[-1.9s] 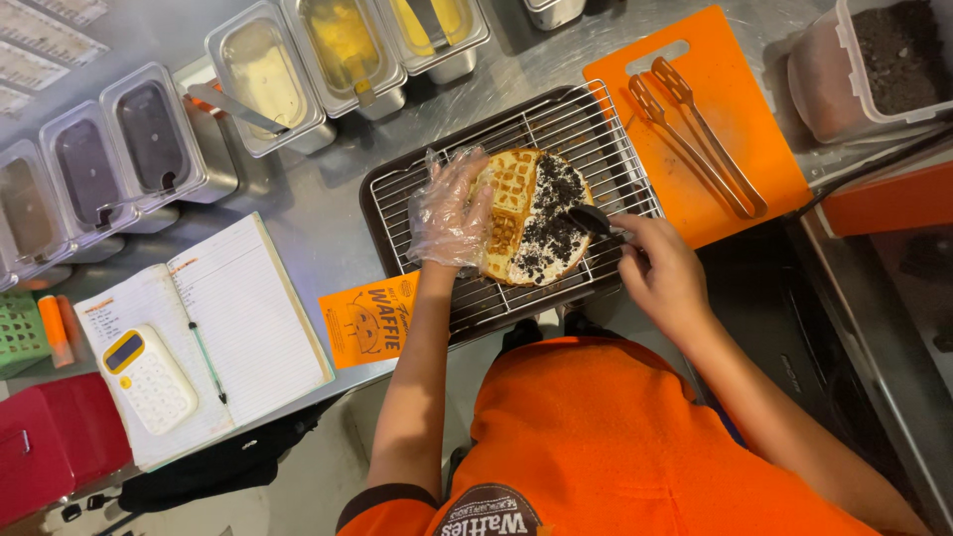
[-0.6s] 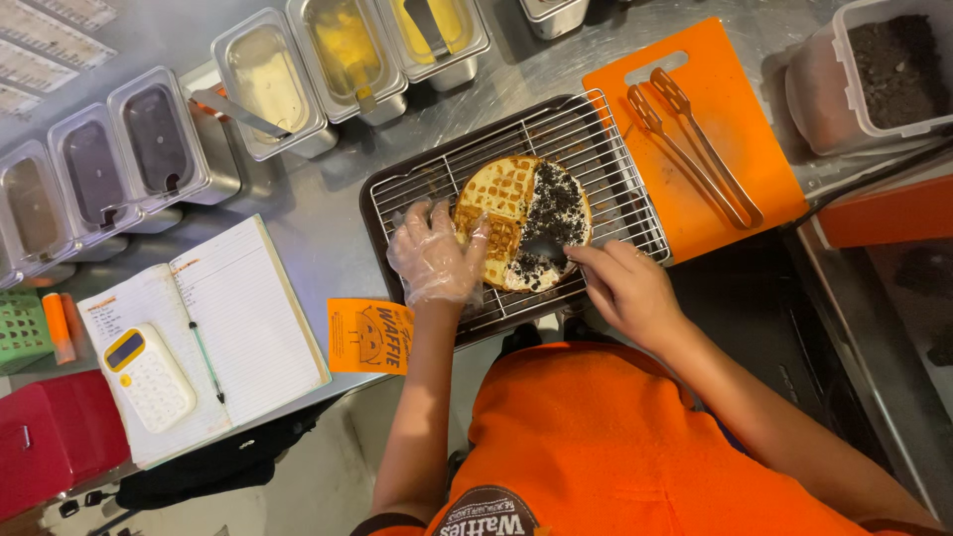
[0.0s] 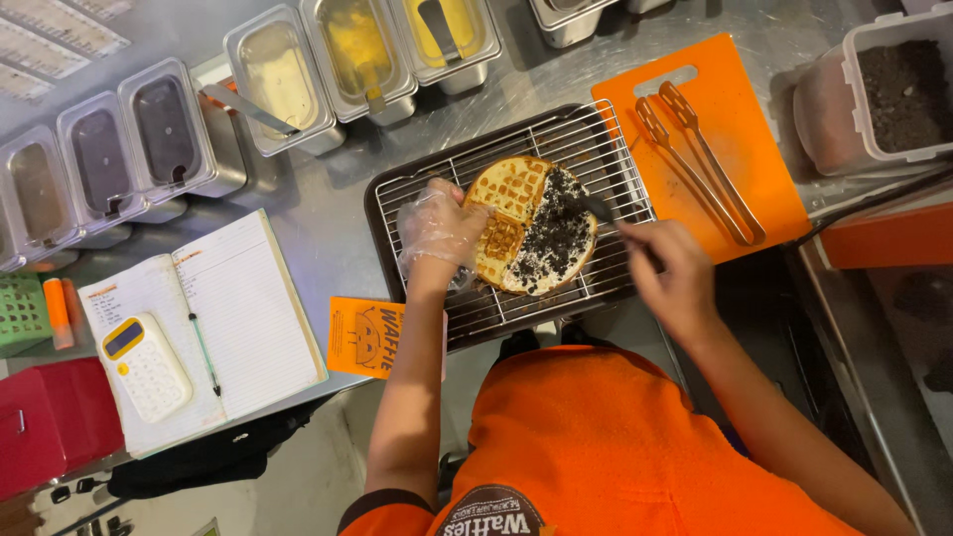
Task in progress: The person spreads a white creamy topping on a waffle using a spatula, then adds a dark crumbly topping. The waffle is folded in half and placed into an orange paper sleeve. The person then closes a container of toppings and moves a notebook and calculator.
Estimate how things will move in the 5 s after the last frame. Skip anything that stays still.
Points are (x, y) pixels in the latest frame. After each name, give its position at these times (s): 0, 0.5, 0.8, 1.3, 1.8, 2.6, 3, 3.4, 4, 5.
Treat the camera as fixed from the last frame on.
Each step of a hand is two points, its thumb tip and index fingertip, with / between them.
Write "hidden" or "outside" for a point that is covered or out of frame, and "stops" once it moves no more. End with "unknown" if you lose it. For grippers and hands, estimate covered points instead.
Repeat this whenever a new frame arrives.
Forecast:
round waffle: (529, 225) (562, 201) (560, 191) (569, 197) (550, 242) stops
black plastic spoon: (615, 223) outside outside outside (912, 123) stops
orange paper waffle sleeve: (372, 338) (372, 338) (372, 338) (372, 338) (372, 338) (372, 338) (372, 338) (372, 338) (372, 338) (392, 347)
left hand: (490, 207)/(460, 198) (579, 246)/(565, 188) (605, 272)/(585, 203) (592, 237)/(585, 183) (659, 302)/(710, 279) (577, 353)/(603, 358) (595, 336)/(586, 344) (587, 365)/(591, 343) (597, 348)/(589, 318) (385, 325)/(375, 311)
right hand: (634, 245)/(627, 226) (923, 139)/(950, 82) (925, 129)/outside (903, 87)/outside (713, 283)/(697, 290) (660, 338)/(655, 340) (609, 360)/(607, 325) (604, 312)/(606, 315) (598, 297)/(596, 300) (709, 241)/(732, 211)

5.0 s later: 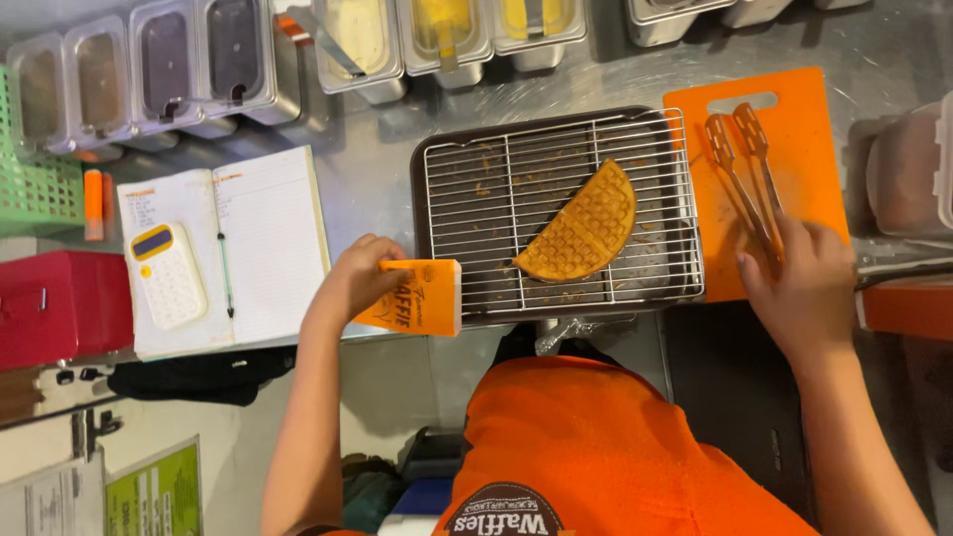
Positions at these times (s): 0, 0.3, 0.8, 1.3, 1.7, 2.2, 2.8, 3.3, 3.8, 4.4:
round waffle: (584, 229) (584, 229) (584, 229) (584, 229) (584, 229) (584, 229) (584, 229) (555, 218) (563, 198) (595, 169)
orange paper waffle sleeve: (410, 296) (429, 247) (479, 277) (518, 282) (573, 310) (512, 291) (389, 239) (377, 244) (429, 205) (494, 199)
metal tongs: (749, 186) (776, 167) (665, 262) (643, 313) (681, 322) (635, 362) (705, 314) (623, 264) (619, 257) (617, 241)
left hand: (406, 274)/(400, 258) (403, 222)/(399, 218) (459, 218)/(462, 228) (503, 234)/(496, 239) (627, 304)/(619, 240) (491, 392)/(461, 202) (362, 242)/(307, 177) (348, 249)/(293, 207) (398, 228)/(367, 186) (461, 220)/(474, 196)
right hand: (747, 256)/(777, 231) (774, 214)/(792, 199) (736, 306)/(721, 284) (680, 338)/(671, 314) (667, 345)/(654, 318) (635, 349)/(611, 354) (751, 342)/(750, 368) (671, 284)/(665, 312) (658, 287)/(645, 309) (651, 293)/(638, 297)

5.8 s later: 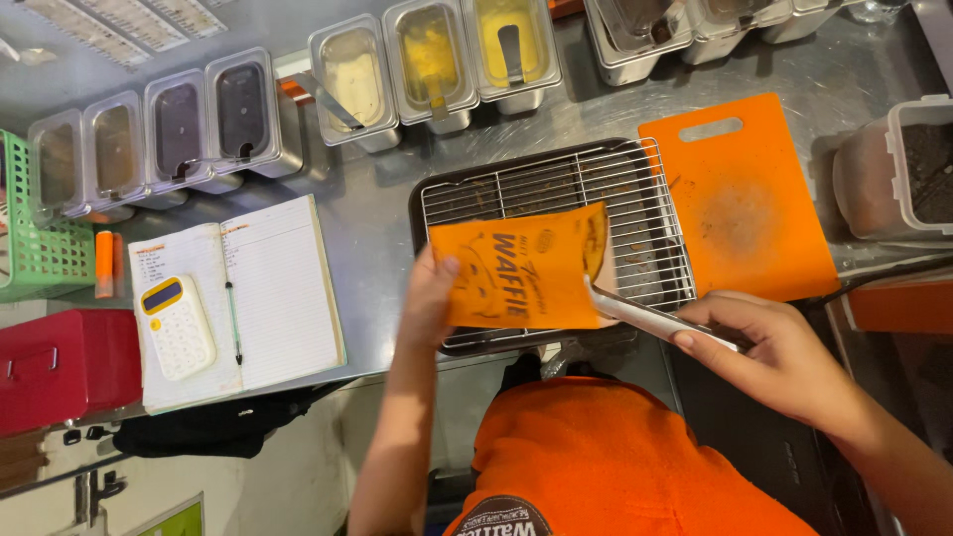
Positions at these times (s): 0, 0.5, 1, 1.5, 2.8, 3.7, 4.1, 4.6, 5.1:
round waffle: (593, 241) (568, 283) outside hidden hidden hidden hidden hidden hidden
orange paper waffle sleeve: (518, 271) (582, 289) (291, 59) hidden hidden hidden hidden hidden hidden
metal tongs: (655, 320) (670, 284) (636, 200) (542, 201) hidden hidden hidden hidden hidden
clear plastic tub of dark crumbs: (899, 171) (899, 171) (899, 171) (899, 171) (899, 171) (899, 171) (899, 171) outside outside
left hand: (455, 257)/(467, 231) (550, 315)/(572, 248) (320, 111)/(297, 79) outside outside (823, 18)/(840, 4) (865, 14)/outside (871, 155)/(855, 149) (825, 153)/(826, 146)
right hand: (688, 340)/(678, 328) (736, 316)/(726, 270) (682, 219)/(677, 181) (573, 213)/(563, 183) (884, 65)/(880, 57) (883, 37)/(872, 20) (888, 138)/(920, 97) (903, 241)/(915, 232) (908, 256)/(913, 250)

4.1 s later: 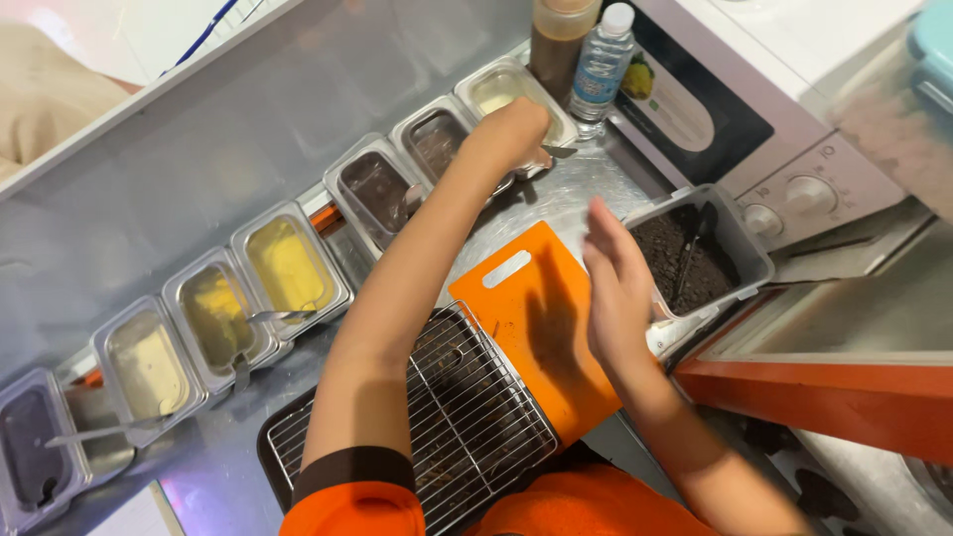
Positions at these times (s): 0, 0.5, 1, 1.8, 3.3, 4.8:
black plastic spoon: (692, 253) (692, 253) (668, 259) (608, 359) hidden hidden
clear plastic tub of dark crumbs: (689, 258) (682, 266) (663, 280) (615, 392) (413, 474) (414, 471)
clear snap-on lid with label: hidden hidden hidden (562, 250) (403, 477) (407, 472)
clear topping pan lid: (511, 101) (511, 126) stops
left hand: (544, 152)/(539, 134) (616, 228)/(604, 226) (591, 228)/(591, 221) (501, 257)/(496, 254) (341, 485)/(313, 449) (350, 503)/(317, 477)
right hand: (594, 253)/(600, 214) (653, 314)/(656, 305) (646, 353)/(645, 349) (631, 494)/(634, 496) (455, 431)/(458, 396) (445, 413)/(448, 388)

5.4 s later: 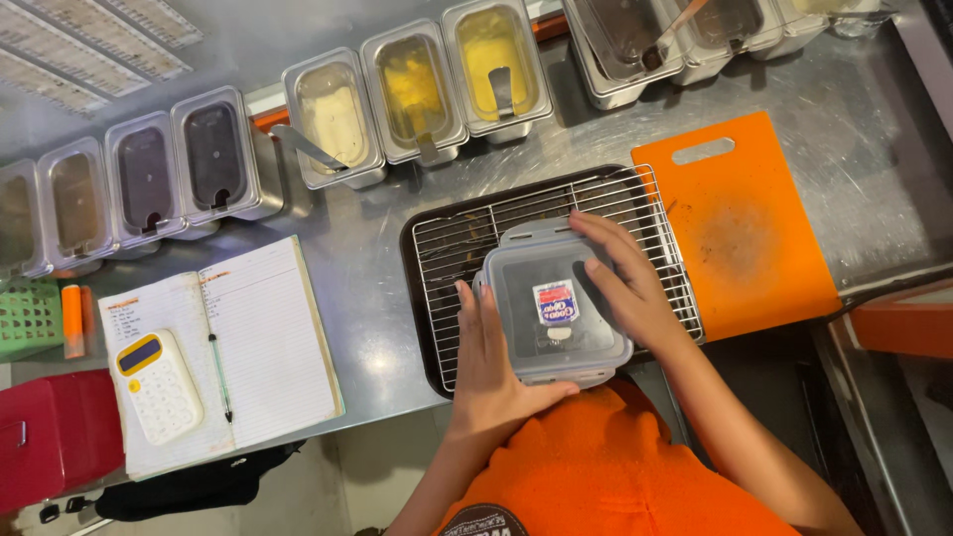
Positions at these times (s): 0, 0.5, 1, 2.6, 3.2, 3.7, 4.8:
clear plastic tub of dark crumbs: (555, 310) (551, 326) (545, 323) outside hidden hidden hidden
clear snap-on lid with label: (555, 305) (551, 324) (545, 321) hidden hidden hidden hidden
left hand: (579, 397)/(481, 288) (571, 406)/(477, 307) (568, 385)/(486, 308) outside (726, 375)/(746, 266) (356, 393)/(384, 331) (419, 341)/(412, 314)
right hand: (589, 267)/(574, 225) (595, 278)/(570, 242) (591, 266)/(569, 233) outside (700, 243)/(668, 190) (365, 511)/(338, 421) (727, 313)/(762, 280)

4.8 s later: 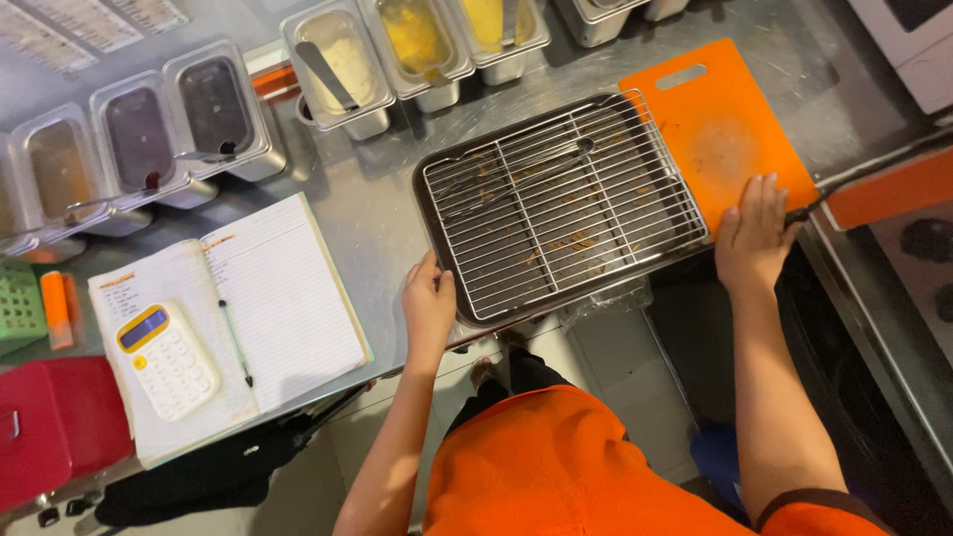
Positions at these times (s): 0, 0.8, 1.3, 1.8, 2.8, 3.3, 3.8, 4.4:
left hand: (448, 275)/(438, 249) (454, 274)/(441, 248) (447, 269)/(436, 245) (453, 264)/(441, 238) (452, 267)/(441, 243) (445, 267)/(428, 249) (385, 292)/(372, 279) (190, 372)/(92, 367)
right hand: (733, 211)/(757, 179) (735, 212)/(764, 182) (692, 122)/(672, 112) (745, 135)/(712, 159) (785, 188)/(751, 210) (705, 217)/(696, 217) (518, 273)/(520, 272) (308, 351)/(302, 291)

